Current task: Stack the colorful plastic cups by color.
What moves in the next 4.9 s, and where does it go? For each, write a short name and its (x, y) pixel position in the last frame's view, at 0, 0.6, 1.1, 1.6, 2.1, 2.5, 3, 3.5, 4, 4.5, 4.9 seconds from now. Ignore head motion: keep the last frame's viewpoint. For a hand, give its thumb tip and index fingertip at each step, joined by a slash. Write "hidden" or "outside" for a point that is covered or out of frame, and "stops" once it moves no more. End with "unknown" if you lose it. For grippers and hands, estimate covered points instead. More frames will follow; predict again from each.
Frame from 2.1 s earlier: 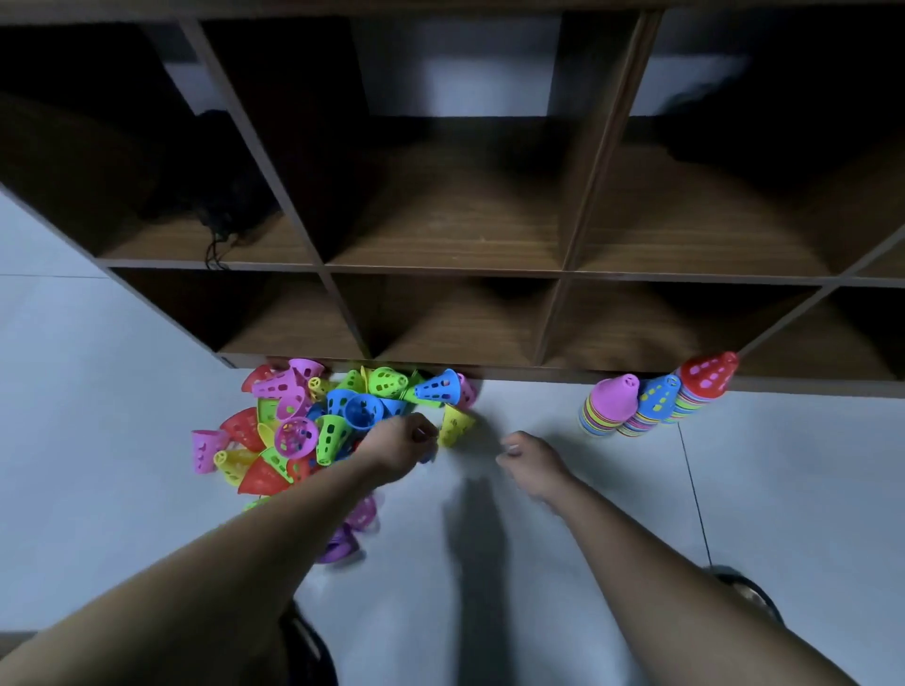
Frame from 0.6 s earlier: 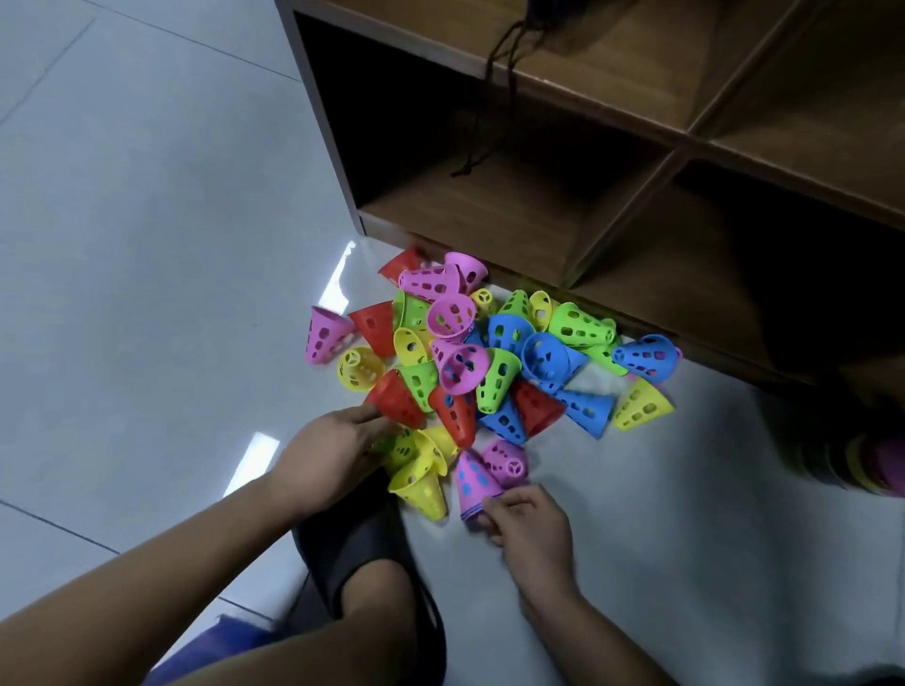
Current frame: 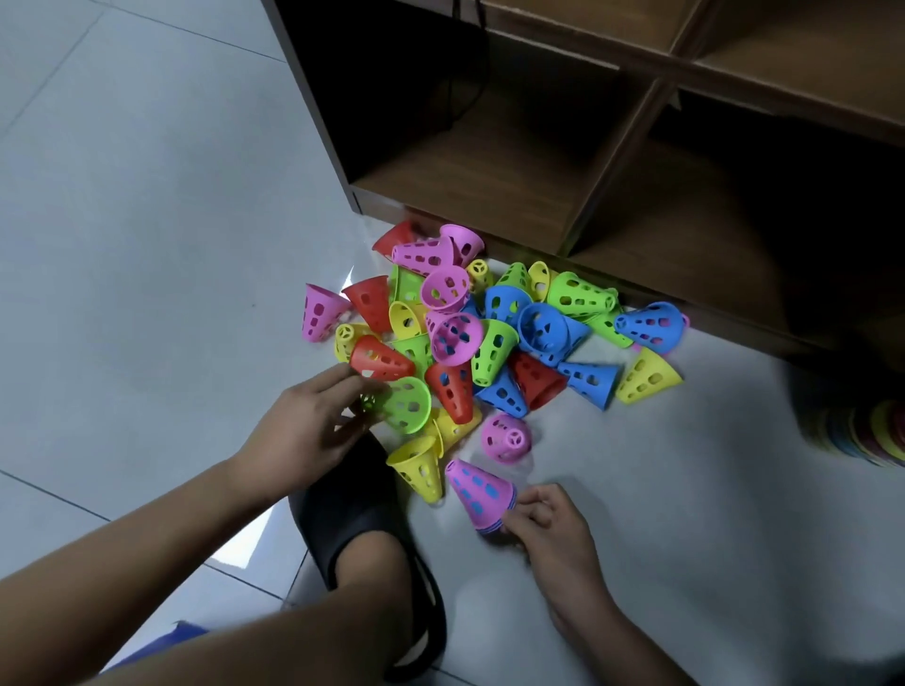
green plastic cup: (400, 405) (509, 513) (500, 509) (500, 509) hidden hidden hidden hidden hidden hidden hidden
pink plastic cup: (505, 437) (505, 437) (505, 437) (504, 440) (502, 516) (475, 498) hidden hidden hidden hidden hidden
yellow plastic cup: (419, 467) hidden hidden (425, 480) (441, 470) (509, 481) (489, 485) (487, 489) (487, 489) (487, 489) hidden
yellow plastic cup: (648, 376) (648, 376) (648, 376) (648, 376) (648, 376) (648, 376) (641, 377) (625, 405) (536, 473) (487, 499) (491, 533)
yellow plastic cup: (455, 426) (455, 426) (455, 426) (455, 426) (455, 426) (455, 426) (455, 426) (458, 435) (458, 451) (439, 440) (482, 488)
left hand: (377, 416)/(383, 390) (496, 523)/(508, 491) (492, 514)/(492, 479) (430, 464)/(420, 458) (415, 454)/(414, 462) (471, 466)/(475, 477) (455, 462)/(455, 464) (459, 456)/(445, 425) (468, 474)/(447, 434) (450, 467)/(436, 431) (485, 508)/(481, 464)
right hand: (505, 525)/(517, 514) (525, 530)/(534, 520) (544, 486)/(553, 473) (509, 453)/(509, 431) (515, 539)/(518, 507) (505, 508)/(516, 489) (640, 411)/(650, 381) (652, 416)/(656, 407) (572, 488)/(564, 485) (526, 498)/(514, 502) (531, 532)/(524, 544)

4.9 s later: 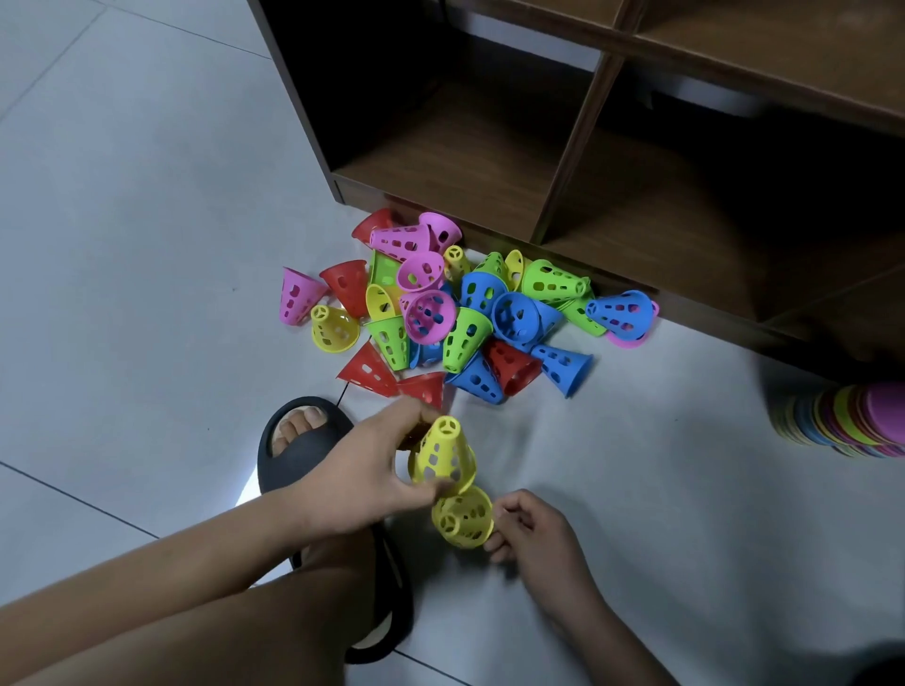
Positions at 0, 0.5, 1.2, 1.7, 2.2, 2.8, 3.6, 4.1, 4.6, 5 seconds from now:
yellow plastic cup: (443, 455) (456, 475) (461, 439) (455, 443) (455, 443) hidden hidden hidden hidden hidden
blue plastic cup: (563, 368) (563, 368) (562, 366) (544, 403) (476, 430) (460, 451) hidden hidden hidden hidden
red plastic cup: (423, 390) (423, 390) (423, 390) (418, 379) (419, 394) (453, 415) (456, 438) (456, 438) hidden hidden
red plastic cup: (512, 368) (512, 368) (512, 368) (512, 368) (512, 368) (512, 368) (600, 359) (563, 404) (463, 433) (454, 446)
red plastic cup: (368, 371) (368, 371) (368, 371) (368, 371) (368, 371) (368, 371) (367, 376) (378, 390) (425, 364) (469, 395)
left hand: (447, 479)/(445, 435) (455, 500)/(462, 452) (440, 463)/(457, 419) (418, 391)/(413, 350) (397, 376)/(393, 381) (418, 395)/(423, 410) (367, 368)/(361, 358) (356, 375)/(354, 378) (389, 357)/(391, 369) (427, 401)/(429, 410)
right hand: (499, 512)/(492, 524) (487, 474)/(483, 470) (564, 403)/(563, 376) (565, 430)/(568, 422) (510, 455)/(512, 445) (484, 458)/(486, 454) (603, 382)/(610, 351) (590, 412)/(603, 398) (495, 444)/(490, 449) (506, 426)/(501, 427)

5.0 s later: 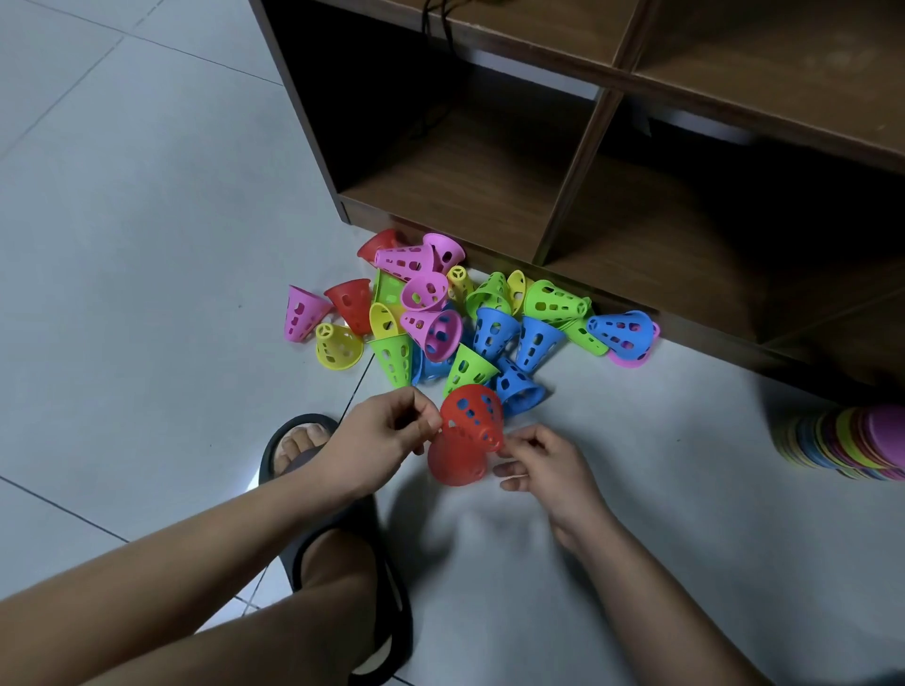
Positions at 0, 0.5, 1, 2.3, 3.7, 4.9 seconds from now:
red plastic cup: (472, 414) (468, 441) (459, 458) (459, 458) hidden hidden
blue plastic cup: (622, 334) (622, 334) (623, 328) (537, 400) (460, 465) (460, 465)
yellow plastic cup: (338, 345) (338, 345) (332, 333) (415, 411) hidden hidden
pink plastic cup: (304, 313) (304, 313) (304, 313) (304, 313) (311, 307) (436, 401)
pink plastic cup: (631, 361) (631, 361) (631, 361) (631, 361) (648, 356) (595, 422)
left hand: (430, 420)/(431, 429) (430, 432)/(429, 441) (386, 372)/(383, 364) (404, 409)/(396, 382) (325, 324)/(317, 275) (398, 386)/(409, 387)
right hand: (508, 446)/(503, 447) (571, 395)/(567, 388) (633, 331)/(663, 324) (565, 416)/(566, 421) (653, 377)/(663, 335) (607, 431)/(605, 410)

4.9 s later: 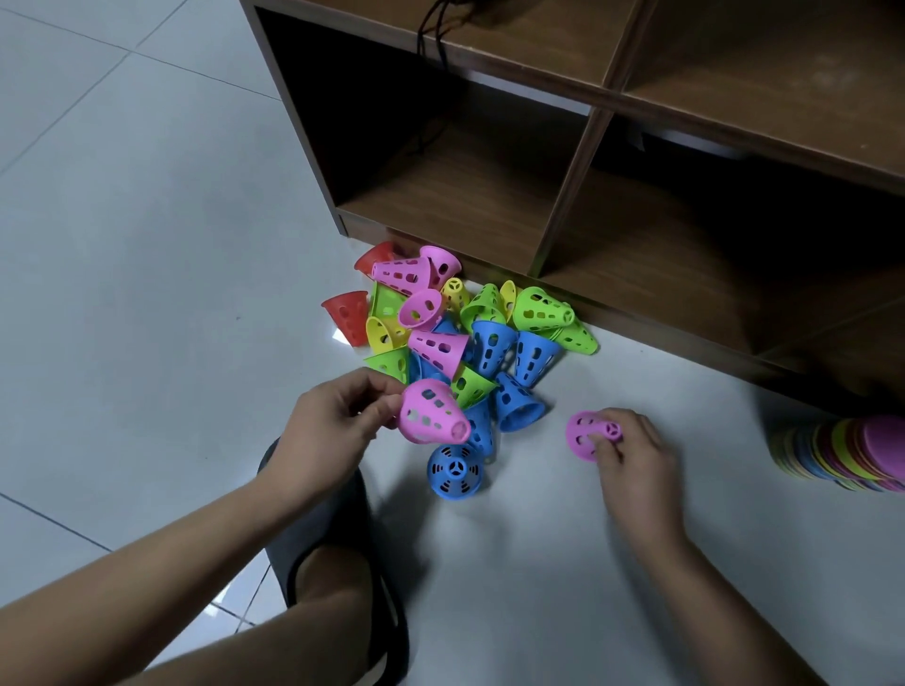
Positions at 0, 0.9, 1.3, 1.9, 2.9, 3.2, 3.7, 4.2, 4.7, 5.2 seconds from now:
pink plastic cup: (431, 413) (454, 458) hidden hidden hidden hidden hidden hidden hidden hidden
pink plastic cup: (591, 434) (517, 456) (455, 485) (452, 490) (452, 490) hidden hidden hidden hidden hidden
green plastic cup: (387, 365) (387, 365) (387, 365) (396, 390) (474, 468) (462, 482) (456, 458) hidden hidden hidden
blue plastic cup: (518, 405) (518, 405) (518, 405) (515, 403) (526, 412) (504, 427) (460, 488) stops
pink plastic cup: (438, 351) (438, 351) (438, 351) (438, 351) (438, 351) (438, 351) (438, 351) (418, 355) (395, 358) (399, 371)
blue plastic cup: (478, 427) (478, 427) (478, 427) (478, 427) (478, 427) (478, 427) (478, 427) (478, 427) (476, 435) (487, 457)
left hand: (394, 398)/(405, 399) (423, 441)/(434, 443) (417, 435)/(417, 431) (380, 390)/(386, 379) (439, 445)/(443, 442) (432, 463)/(436, 459) (428, 461)/(426, 463) (411, 403)/(416, 377) (375, 407)/(386, 386) (399, 370)/(385, 379)
right hand: (603, 443)/(601, 421) (546, 468)/(552, 441) (458, 495)/(454, 476) (518, 427)/(516, 405) (549, 424)/(550, 423) (535, 456)/(535, 448) (493, 496)/(491, 492) (450, 503)/(455, 478) (492, 429)/(478, 407) (504, 440)/(499, 437)

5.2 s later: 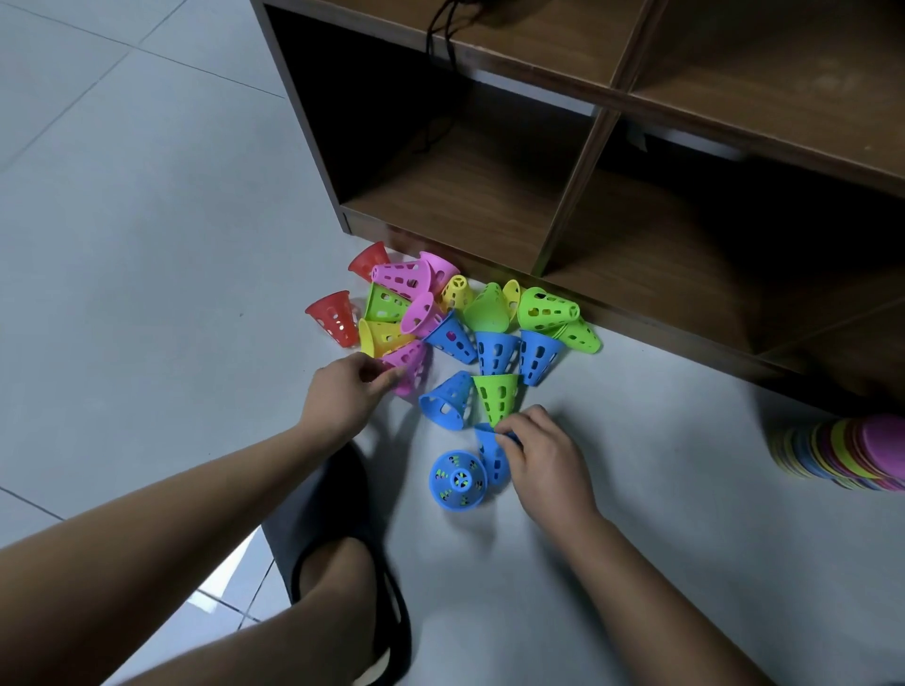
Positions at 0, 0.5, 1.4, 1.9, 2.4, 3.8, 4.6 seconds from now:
pink plastic cup: (406, 366) (395, 367) (446, 461) (456, 471) (452, 420) (452, 420) hidden
blue plastic cup: (492, 453) (517, 451) (464, 492) hidden hidden hidden hidden
red plastic cup: (332, 315) (332, 315) (332, 315) (332, 315) (332, 315) (403, 363) hidden
green plastic cup: (496, 396) (496, 396) (496, 396) (496, 396) (496, 396) (507, 406) (453, 423)
blue plastic cup: (448, 402) (448, 402) (448, 402) (448, 402) (448, 402) (448, 402) (436, 370)
left hand: (403, 367)/(388, 376) (373, 372)/(383, 387) (417, 434)/(427, 449) (438, 450)/(440, 453) (416, 406)/(414, 403) (373, 359)/(387, 377) (421, 376)/(422, 378)
right hand: (507, 437)/(502, 434) (548, 440)/(544, 441) (490, 470)/(486, 478) (491, 475)/(473, 482) (479, 431)/(483, 423) (540, 413)/(535, 401) (513, 402)/(511, 394)

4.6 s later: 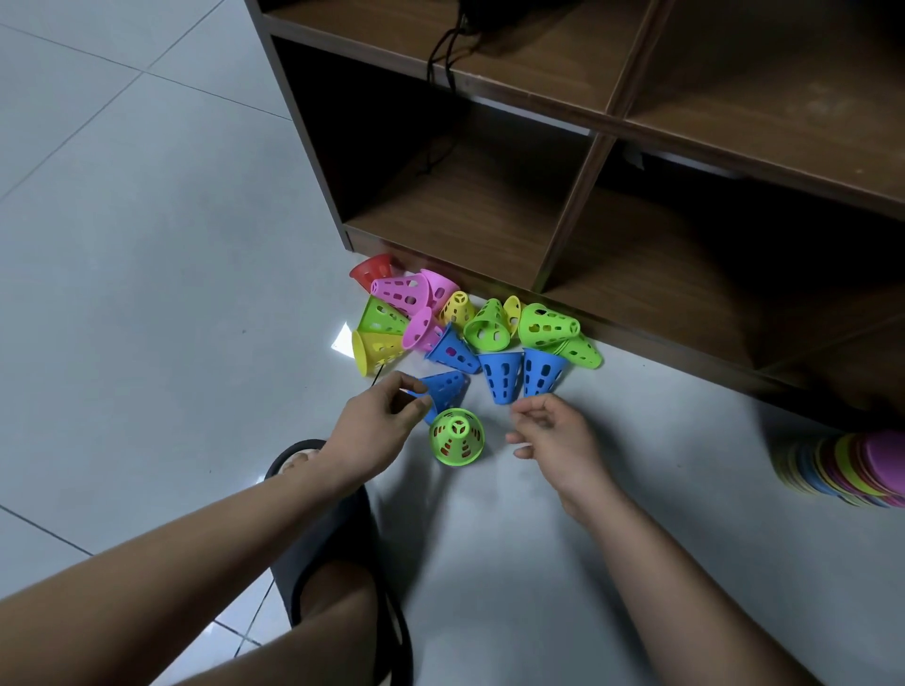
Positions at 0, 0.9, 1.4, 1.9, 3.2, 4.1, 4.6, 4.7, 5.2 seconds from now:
blue plastic cup: (440, 392) (413, 398) (456, 404) hidden hidden hidden hidden hidden hidden
blue plastic cup: (542, 372) (526, 431) (537, 418) (464, 434) (455, 444) (455, 444) hidden hidden hidden
yellow plastic cup: (376, 351) (376, 351) (376, 351) (376, 351) (383, 388) (465, 419) hidden hidden hidden
green plastic cup: (547, 325) (547, 325) (547, 325) (547, 325) (536, 436) (546, 413) (462, 433) stops
pink plastic cup: (421, 331) (421, 331) (421, 331) (421, 331) (421, 331) (421, 331) (421, 331) (421, 331) (408, 377)
left hand: (424, 393)/(424, 395) (383, 397)/(387, 393) (412, 391)/(420, 388) (425, 417)/(428, 414) (361, 392)/(365, 391) (426, 403)/(436, 398) (417, 423)/(420, 414) (414, 419)/(412, 411) (402, 378)/(388, 379)
right hand: (516, 418)/(513, 411) (554, 426)/(554, 423) (569, 427)/(570, 414) (497, 432)/(498, 422) (549, 440)/(536, 427) (577, 420)/(574, 408) (493, 432)/(488, 425) (488, 434)/(484, 429) (547, 437)/(550, 431)

